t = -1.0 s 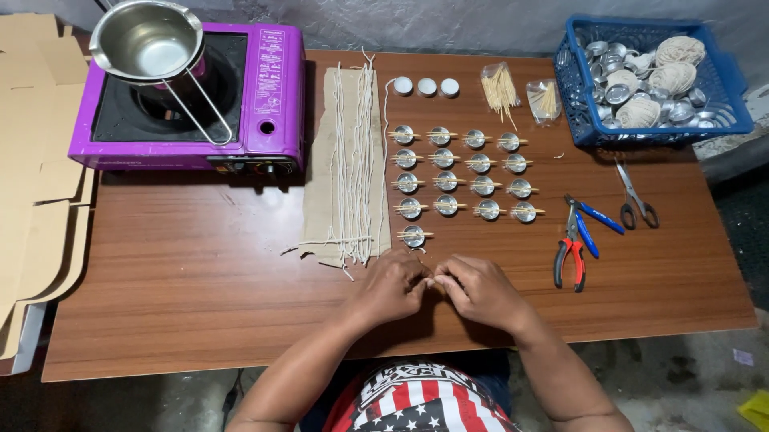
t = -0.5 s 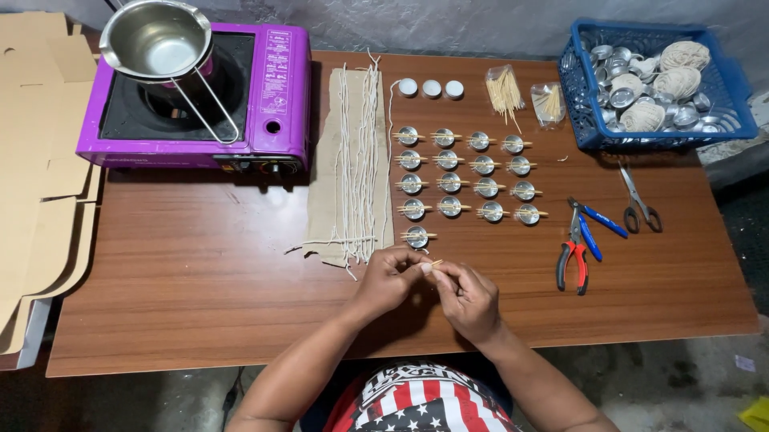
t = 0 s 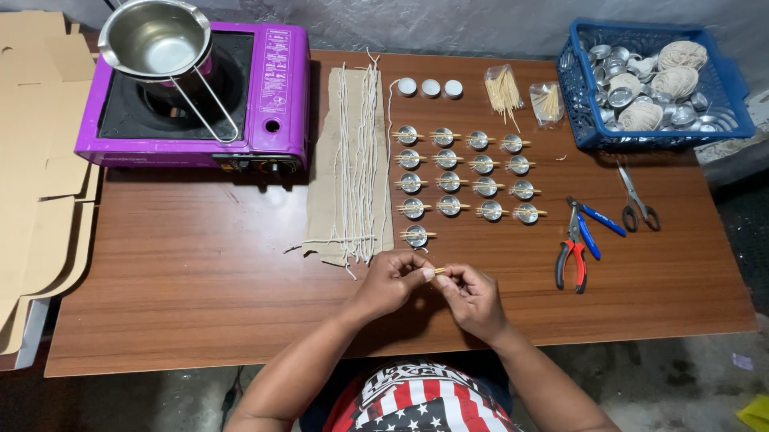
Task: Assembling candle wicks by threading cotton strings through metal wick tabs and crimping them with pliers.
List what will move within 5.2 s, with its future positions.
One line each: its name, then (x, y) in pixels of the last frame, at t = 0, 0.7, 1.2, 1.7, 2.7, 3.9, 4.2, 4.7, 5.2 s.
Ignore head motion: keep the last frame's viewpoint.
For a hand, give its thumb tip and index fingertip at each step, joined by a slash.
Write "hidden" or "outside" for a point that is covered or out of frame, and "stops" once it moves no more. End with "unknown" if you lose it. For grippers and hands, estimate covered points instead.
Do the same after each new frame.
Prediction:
left hand: (440, 280)/(440, 279) (426, 290)/(417, 291) (432, 268)/(435, 267) (435, 269)/(436, 267) (435, 285)/(438, 284) (435, 275)/(436, 273) (435, 279)/(437, 276) (436, 285)/(434, 285) (433, 276)/(434, 272)

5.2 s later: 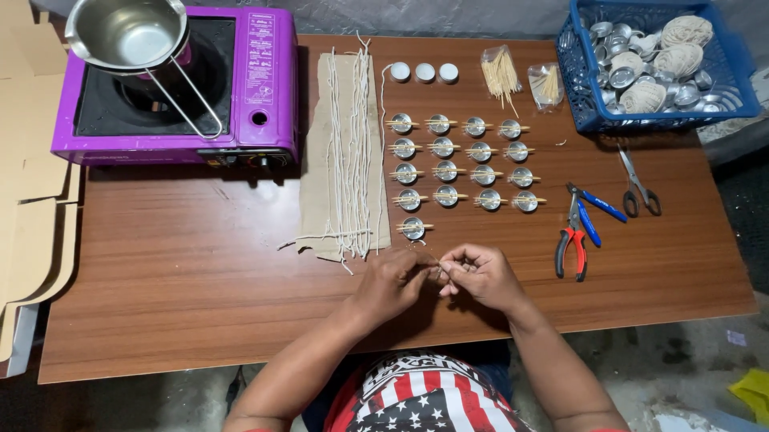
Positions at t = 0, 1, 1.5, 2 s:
right hand: (446, 269)/(440, 264) (435, 266)/(431, 256) (436, 268)/(435, 266) (546, 228)/(550, 224)

